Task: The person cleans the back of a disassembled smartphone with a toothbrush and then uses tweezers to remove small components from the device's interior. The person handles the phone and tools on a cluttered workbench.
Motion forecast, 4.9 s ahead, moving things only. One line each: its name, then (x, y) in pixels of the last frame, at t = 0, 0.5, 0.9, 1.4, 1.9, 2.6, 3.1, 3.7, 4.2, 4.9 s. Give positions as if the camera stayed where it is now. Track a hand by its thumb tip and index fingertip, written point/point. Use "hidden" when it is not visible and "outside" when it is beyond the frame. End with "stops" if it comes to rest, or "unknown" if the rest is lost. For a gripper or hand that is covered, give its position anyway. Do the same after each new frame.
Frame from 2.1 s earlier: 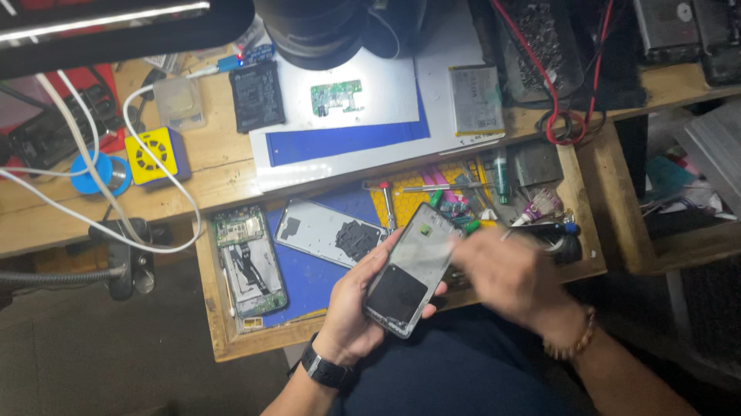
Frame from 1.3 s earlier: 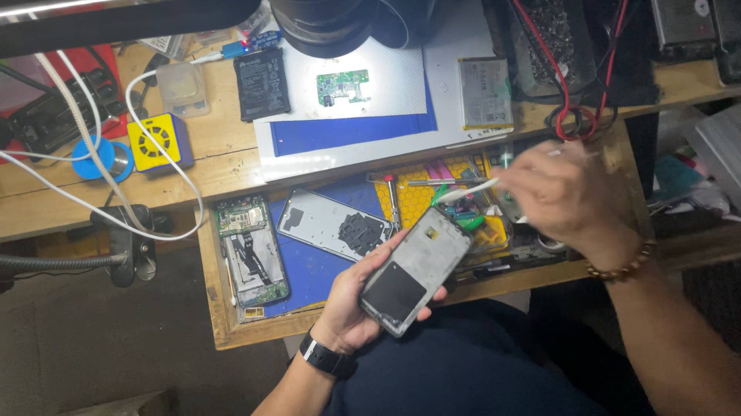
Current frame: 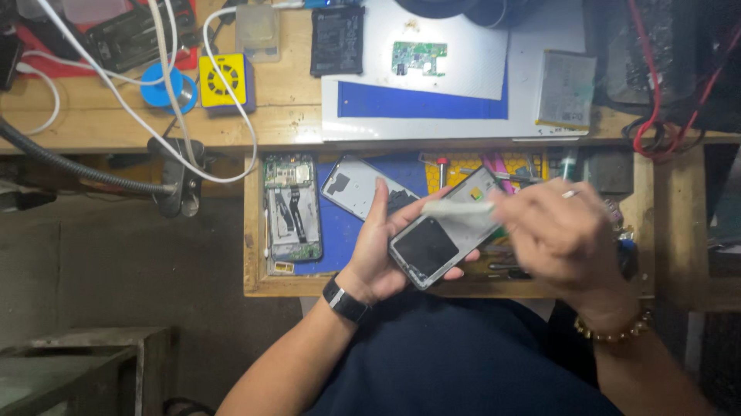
gray smartphone frame with black patch: (449, 228) (450, 191) (446, 175) (433, 169) (430, 165) (419, 173) (412, 179) (409, 188) (415, 204) (409, 224)
white and teal toothbrush: (489, 209) (505, 223) (463, 244) (500, 238) (467, 250) (465, 253) (511, 241) (499, 220) (510, 191) (503, 202)
left hand: (375, 180)/(456, 187) (416, 175)/(449, 152) (412, 171)/(441, 141) (398, 166)/(428, 133) (392, 165)/(415, 132) (385, 170)/(406, 139) (378, 174)/(399, 143) (376, 179)/(400, 149) (382, 195)/(405, 169) (375, 209)/(402, 184)
right hand: (491, 214)/(489, 213) (510, 229)/(506, 217) (474, 255)/(476, 248) (508, 247)/(503, 232) (478, 262)/(475, 244) (474, 259)/(472, 244) (524, 253)/(524, 238) (507, 231)/(506, 221) (517, 199)/(513, 195) (512, 210)/(515, 198)

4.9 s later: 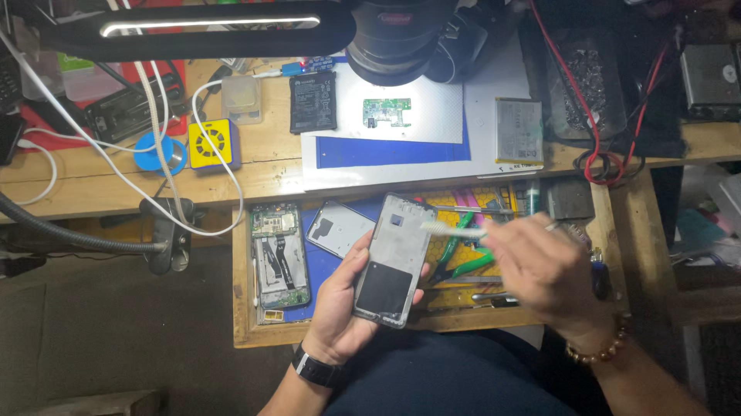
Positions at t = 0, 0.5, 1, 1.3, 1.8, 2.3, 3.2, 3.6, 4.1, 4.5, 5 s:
gray smartphone frame with black patch: (395, 261) (398, 271) (385, 267) (381, 272) (363, 280) (346, 281) (295, 279) (292, 277) (291, 272) (290, 274) (285, 275)
white and teal toothbrush: (479, 233) (476, 225) (484, 224) (466, 226) (459, 219) (442, 220) (501, 228) stops
left hand: (361, 249)/(385, 223) (366, 260)/(388, 235) (355, 260)/(376, 232) (349, 265)/(371, 237) (332, 273)/(355, 242) (312, 279)/(334, 247) (245, 286)/(275, 243) (246, 282)/(275, 243) (247, 282)/(273, 239) (245, 283)/(269, 241) (238, 280)/(269, 239)
right hand: (491, 240)/(492, 228) (482, 230)/(482, 217) (488, 231)/(488, 221) (472, 237)/(475, 226) (468, 223)/(461, 224) (459, 225)/(458, 225) outside/(407, 367) outside/(437, 372) (463, 377)/(462, 363) (418, 412)/(391, 366) (439, 338)/(444, 353)

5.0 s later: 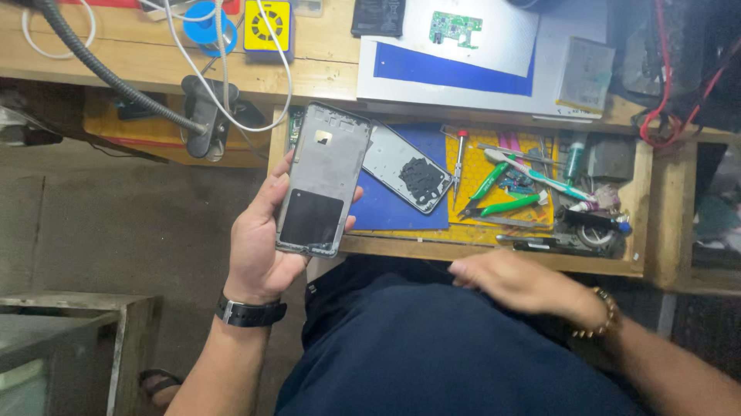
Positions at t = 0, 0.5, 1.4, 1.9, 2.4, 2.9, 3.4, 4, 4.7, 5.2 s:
gray smartphone frame with black patch: (323, 180) (335, 176) (374, 166) (378, 144) (375, 162) (371, 170) (370, 153) (375, 146) (384, 157) (389, 161)
white and teal toothbrush: (540, 177) (540, 177) (540, 177) (540, 177) (540, 177) (540, 177) (529, 163) (533, 152) (543, 150) (543, 150)
metal tweezers: (512, 223) (512, 223) (512, 223) (512, 223) (512, 223) (512, 223) (512, 223) (512, 223) (516, 239) (493, 117)
left hand: (279, 175)/(310, 143) (293, 169)/(324, 140) (338, 153)/(371, 129) (346, 128)/(391, 114) (343, 141)/(394, 130) (338, 130)/(395, 126) (337, 104)/(370, 83) (339, 102)/(368, 76) (351, 112)/(377, 86) (357, 118)/(377, 88)
right hand: (452, 270)/(450, 286) (512, 292)/(499, 282) (495, 285)/(466, 259) (549, 169)/(556, 154) (549, 158)/(554, 150) (552, 144)/(549, 138) (522, 175)/(521, 169) (520, 188)/(518, 181) (535, 250)/(540, 234) (479, 128)/(479, 118)

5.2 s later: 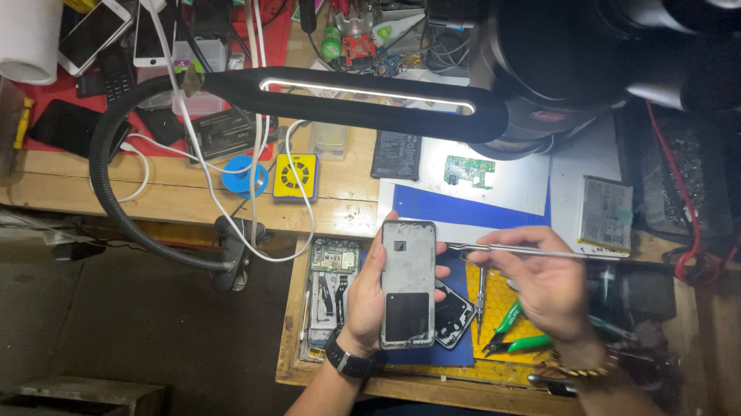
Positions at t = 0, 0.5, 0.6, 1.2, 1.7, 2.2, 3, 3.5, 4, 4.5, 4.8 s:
gray smartphone frame with black patch: (409, 284) (414, 293) (413, 294) (424, 295) stops
metal tweezers: (515, 250) (483, 282) (483, 275) (476, 283) (473, 282) (479, 293) (468, 300) (465, 299) (463, 291) (476, 297) (477, 298)
left hand: (376, 244)/(396, 210) (379, 252)/(401, 218) (377, 254)/(401, 220) (379, 254)/(401, 230) stops
right hand: (501, 254)/(499, 243) (448, 254)/(445, 247) (450, 252)/(445, 238) (446, 253)/(445, 244) (443, 252)/(442, 242) (448, 259)/(447, 254) (445, 269)/(438, 245) (445, 268)/(436, 246) (440, 264)/(431, 241) (448, 265)/(444, 250) (448, 265)/(444, 250)

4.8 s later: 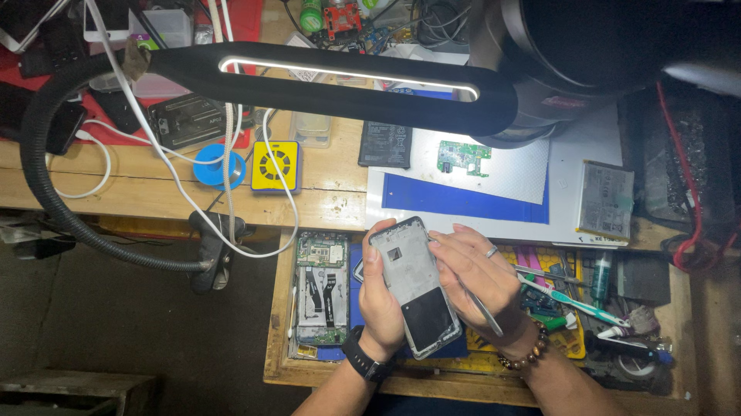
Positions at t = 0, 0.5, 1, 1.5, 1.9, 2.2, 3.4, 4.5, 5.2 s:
metal tweezers: (471, 294) (466, 291) (466, 280) (465, 283) (482, 267) (489, 256) (500, 254) (485, 255) (481, 270)
right hand: (440, 259)/(437, 244) (439, 254)/(432, 236) (434, 247)/(426, 232) (433, 250)/(426, 234) (446, 244)/(434, 235) (450, 237)/(439, 227) (456, 231)/(445, 221) (448, 236)/(437, 226) (446, 242)/(438, 233)

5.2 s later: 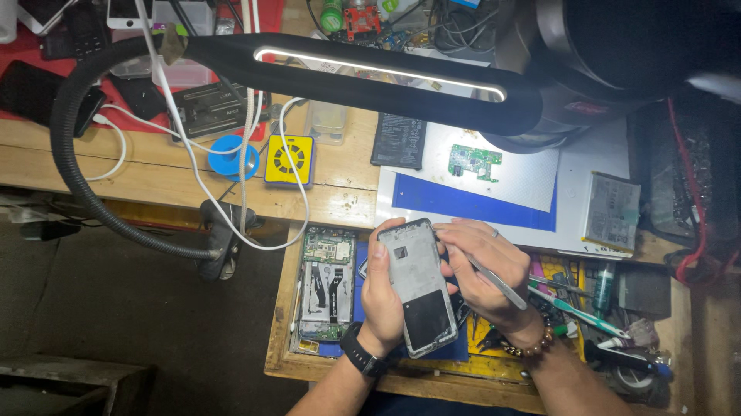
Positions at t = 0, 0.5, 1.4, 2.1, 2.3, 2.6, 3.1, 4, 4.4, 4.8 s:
metal tweezers: (486, 273) (477, 276) (475, 285) (477, 280) (476, 280) (480, 280) (478, 283) (482, 280) (485, 264) (491, 244)

